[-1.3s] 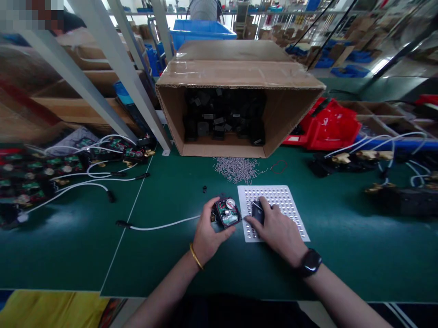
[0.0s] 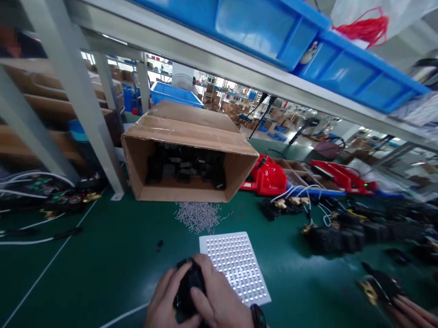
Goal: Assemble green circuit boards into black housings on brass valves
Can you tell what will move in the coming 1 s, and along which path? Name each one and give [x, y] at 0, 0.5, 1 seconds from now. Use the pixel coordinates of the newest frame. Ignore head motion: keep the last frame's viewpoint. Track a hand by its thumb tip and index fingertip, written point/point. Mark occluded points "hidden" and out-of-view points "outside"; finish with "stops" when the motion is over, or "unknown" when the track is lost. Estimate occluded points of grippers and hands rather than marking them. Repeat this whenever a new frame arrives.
valve with black housing, circuit board and white cable: [182, 292] [177, 273] [179, 274]
black housing cover: [191, 287] [185, 280] [187, 281]
left hand: [196, 302]/[190, 264] [177, 270]/[179, 247] [193, 302]/[186, 253]

